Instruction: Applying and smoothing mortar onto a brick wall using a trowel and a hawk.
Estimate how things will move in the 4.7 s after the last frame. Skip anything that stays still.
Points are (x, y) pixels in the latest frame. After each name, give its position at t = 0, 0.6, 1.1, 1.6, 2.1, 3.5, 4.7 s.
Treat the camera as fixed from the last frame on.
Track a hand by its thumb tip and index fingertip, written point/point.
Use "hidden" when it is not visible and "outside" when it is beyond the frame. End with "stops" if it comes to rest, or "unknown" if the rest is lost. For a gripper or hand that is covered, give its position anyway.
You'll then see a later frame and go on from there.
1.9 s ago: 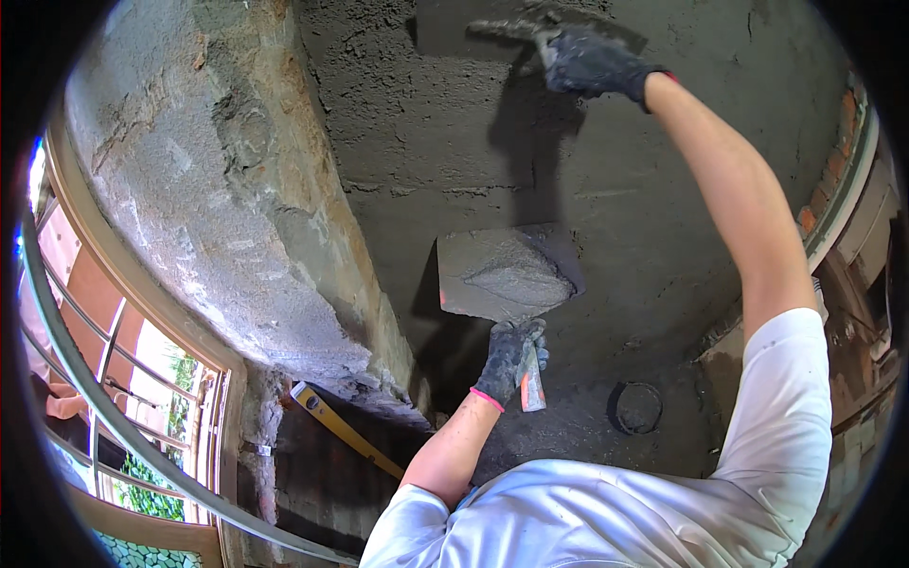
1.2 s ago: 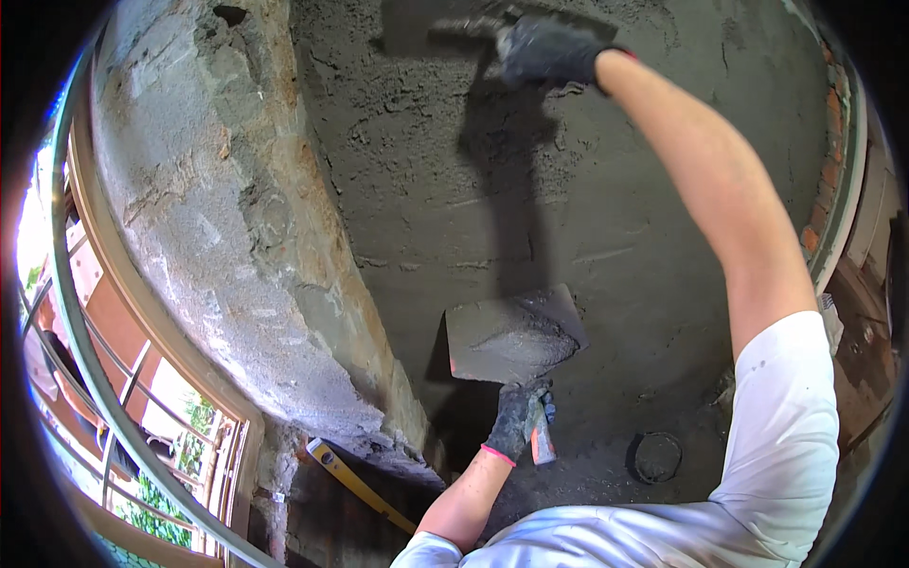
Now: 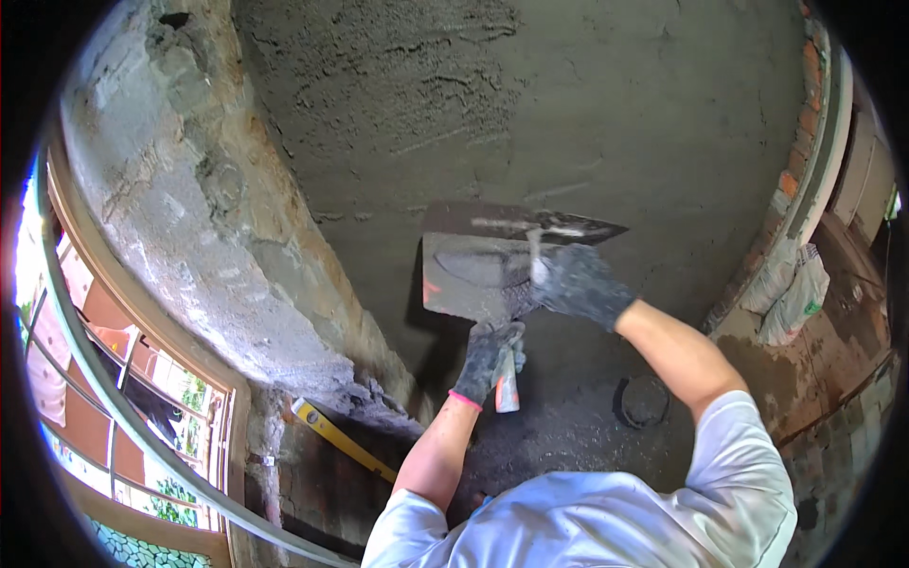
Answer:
steel plastering trowel: (523, 226) (499, 59) outside outside (564, 58) (562, 254) (533, 128)
square mortar hawk with handle: (486, 277) (540, 259) (536, 253) (538, 256) (525, 257) (507, 257) (553, 271)
left hand: (523, 325)/(519, 330) (575, 310)/(577, 310) (575, 297)/(573, 301) (579, 300)/(579, 301) (575, 293)/(577, 298) (526, 327)/(521, 331) (591, 309)/(590, 312)
right hand: (551, 276)/(551, 263) (526, 90)/(532, 82) (569, 32)/(578, 22) (487, 8)/outside (575, 112)/(568, 82) (578, 279)/(577, 257) (562, 145)/(550, 121)

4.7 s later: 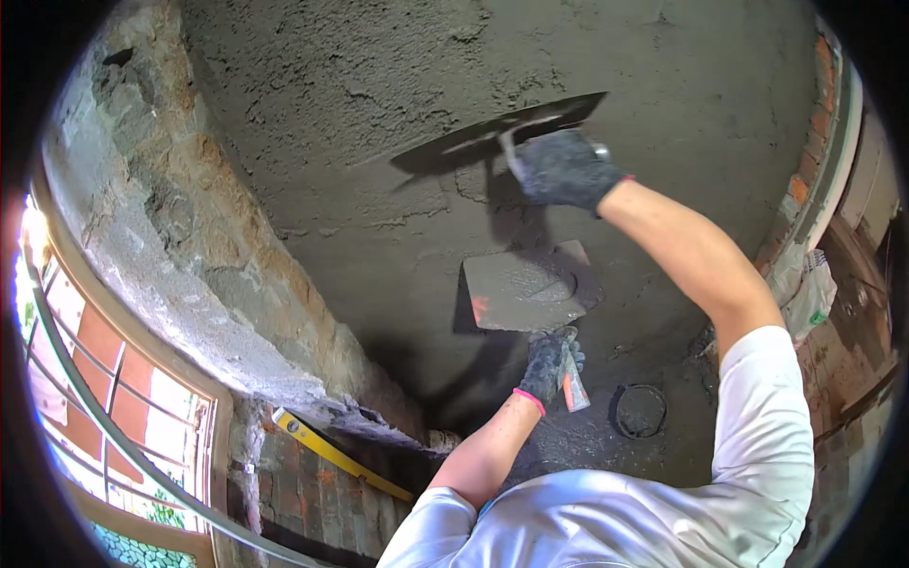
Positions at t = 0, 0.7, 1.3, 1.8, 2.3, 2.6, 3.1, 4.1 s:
steel plastering trowel: (500, 133) (546, 203) (540, 278) (505, 212) (487, 89) (539, 215) (536, 124) (666, 536)
square mortar hawk with handle: (530, 288) (523, 290) (495, 326) (494, 313) (490, 304) (493, 316) (507, 310) (477, 442)
left hand: (571, 331)/(569, 334) (567, 332)/(568, 334) (520, 382)/(518, 381) (509, 370)/(507, 377) (526, 351)/(522, 353) (522, 361)/(518, 364) (540, 351)/(540, 353) (474, 482)/(475, 481)
right hand: (533, 152)/(520, 124) (571, 235)/(573, 224) (539, 328)/(532, 305) (525, 244)/(525, 228) (513, 141)/(510, 125) (560, 223)/(558, 204) (566, 163)/(562, 146) (663, 535)/(664, 538)

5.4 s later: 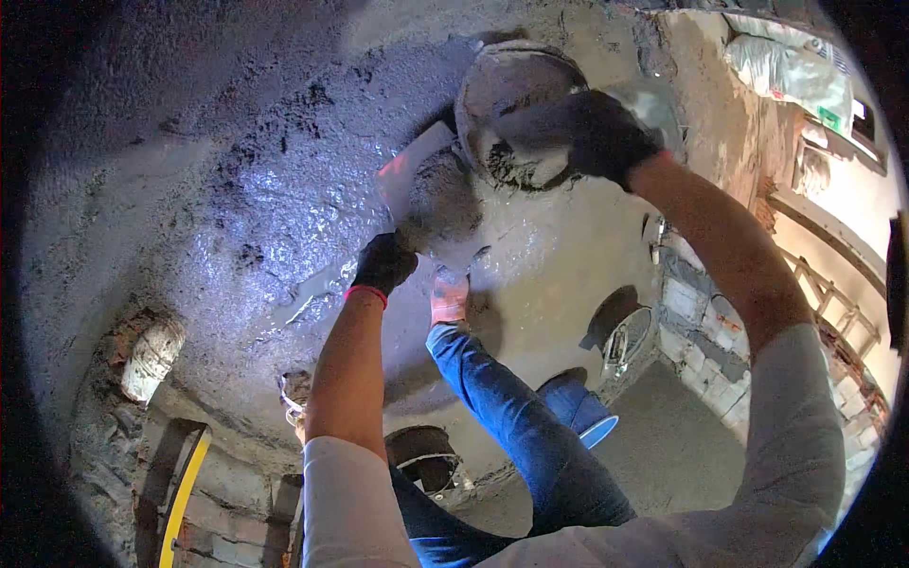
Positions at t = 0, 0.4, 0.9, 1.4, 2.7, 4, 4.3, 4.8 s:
steel plastering trowel: (575, 122) (546, 172) (631, 429) hidden hidden hidden hidden hidden
square mortar hawk with handle: (429, 192) (431, 191) (423, 325) hidden hidden hidden hidden hidden
left hand: (408, 257)/(405, 251) (414, 257)/(414, 248) (426, 414)/(412, 409) unknown
right hand: (556, 145)/(547, 126) (538, 204)/(540, 189) (597, 484)/(593, 467) unknown

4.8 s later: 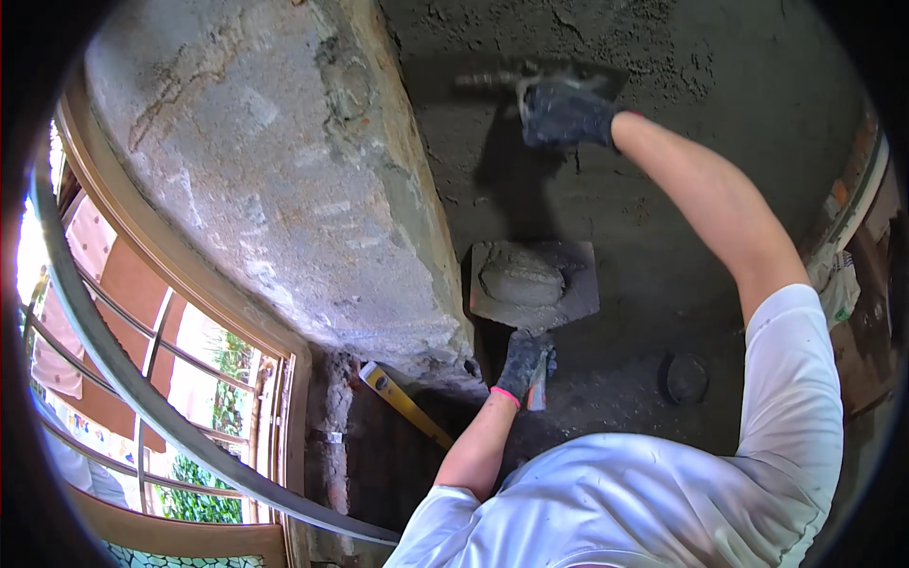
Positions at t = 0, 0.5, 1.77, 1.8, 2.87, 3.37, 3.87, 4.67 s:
steel plastering trowel: (517, 81) (593, 243) (558, 164) (557, 157) (666, 153) (634, 224) (690, 144) hidden
square mortar hawk with handle: (533, 284) (536, 269) (578, 317) (574, 312) (588, 270) (606, 276) (648, 167) (575, 241)
left hand: (551, 339)/(551, 343) (562, 322)/(559, 323) (600, 370)/(597, 372) (594, 364)/(592, 367) (618, 320)/(613, 320) (635, 326)/(631, 325) (649, 261)/(647, 265) (589, 310)/(593, 317)
right hand: (532, 133)/(534, 130) (604, 277)/(605, 263) (570, 205)/(570, 196) (570, 201)/(569, 192) (682, 200)/(682, 180) (650, 284)/(654, 272) (722, 190)/(716, 160) unknown

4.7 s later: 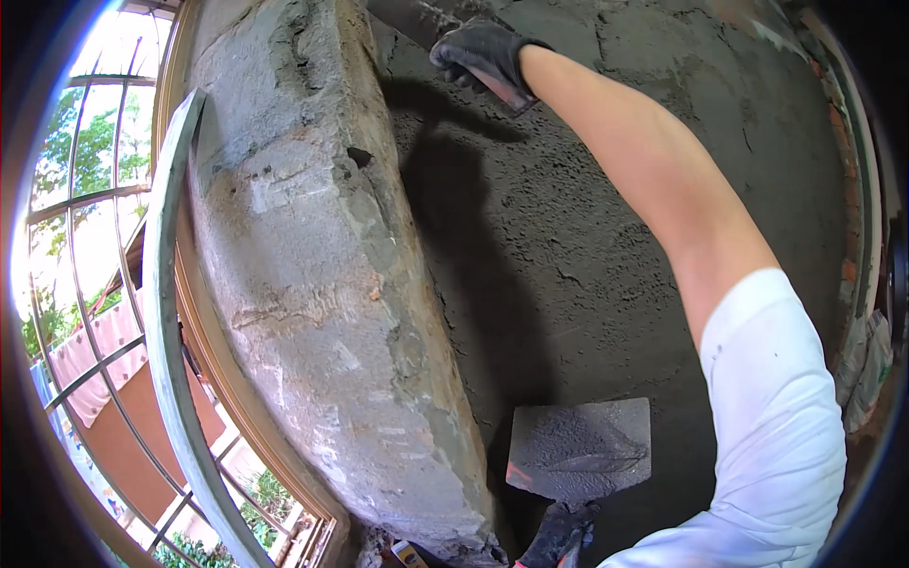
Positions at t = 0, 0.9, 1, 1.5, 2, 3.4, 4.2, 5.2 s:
steel plastering trowel: (447, 31) (462, 90) (437, 90) (523, 74) (594, 73) (659, 364) (463, 50) (437, 77)
square mortar hawk with handle: (579, 450) (560, 455) (558, 453) (574, 441) (562, 453) (594, 442) (584, 465) (569, 460)
left hand: (591, 503)/(594, 508) (569, 503)/(570, 507) (576, 505)/(576, 510) (585, 497)/(586, 498) (585, 506)/(590, 507) (614, 498)/(608, 495) (584, 517)/(582, 519) (568, 512)/(565, 515)
right hand: (450, 67)/(464, 72) (440, 68)/(438, 85) (429, 66)/(435, 74) (489, 66)/(485, 72) (591, 95)/(598, 100) (679, 396)/(671, 393) (467, 101)/(461, 94) (403, 63)/(423, 80)

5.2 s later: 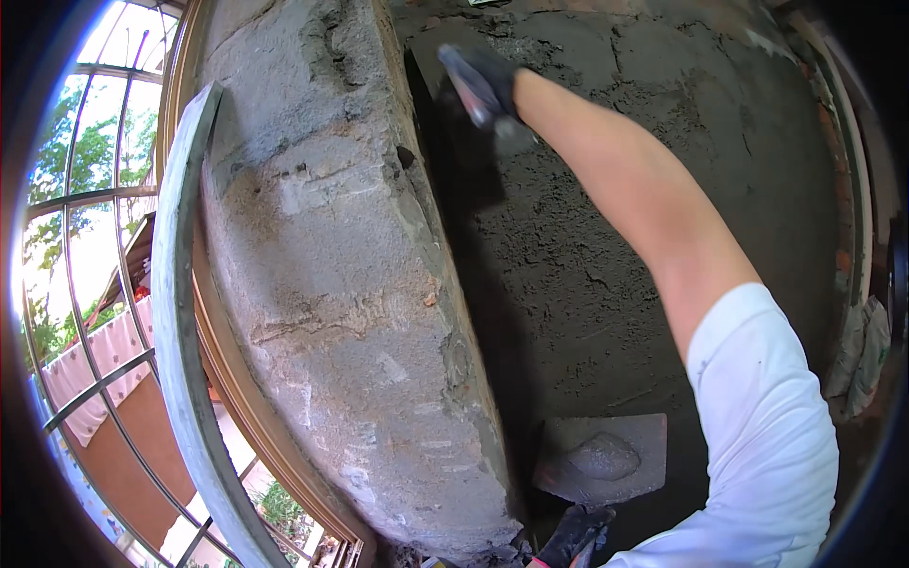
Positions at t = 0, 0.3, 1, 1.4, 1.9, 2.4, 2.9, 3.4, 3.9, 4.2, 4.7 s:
steel plastering trowel: (469, 88) (437, 157) (537, 67) (591, 110) (570, 84) (626, 136) (650, 371) (506, 103) (486, 102) (489, 104) (529, 98)
square mortar hawk with handle: (601, 459) (583, 470) (604, 446) (600, 447) (609, 441) (601, 446) (617, 464) (586, 469) (575, 463) (575, 463) (585, 466)
left hand: (605, 509)/(602, 512) (597, 520)/(594, 523) (613, 489)/(616, 494) (608, 499)/(616, 504) (628, 497)/(628, 499) (627, 492)/(627, 497) (643, 501)/(645, 502) (612, 514)/(612, 518) (600, 512)/(602, 513) (599, 507)/(600, 507) (607, 515)/(609, 517)
right hand: (439, 73)/(454, 90) (412, 119)/(414, 149) (510, 40)/(516, 58) (577, 80)/(581, 103) (548, 52)/(548, 75) (612, 114)/(610, 130) (669, 380)/(661, 373) (494, 130)/(498, 144) (477, 128)/(487, 136) (478, 130)/(484, 139) (518, 122)/(522, 115)

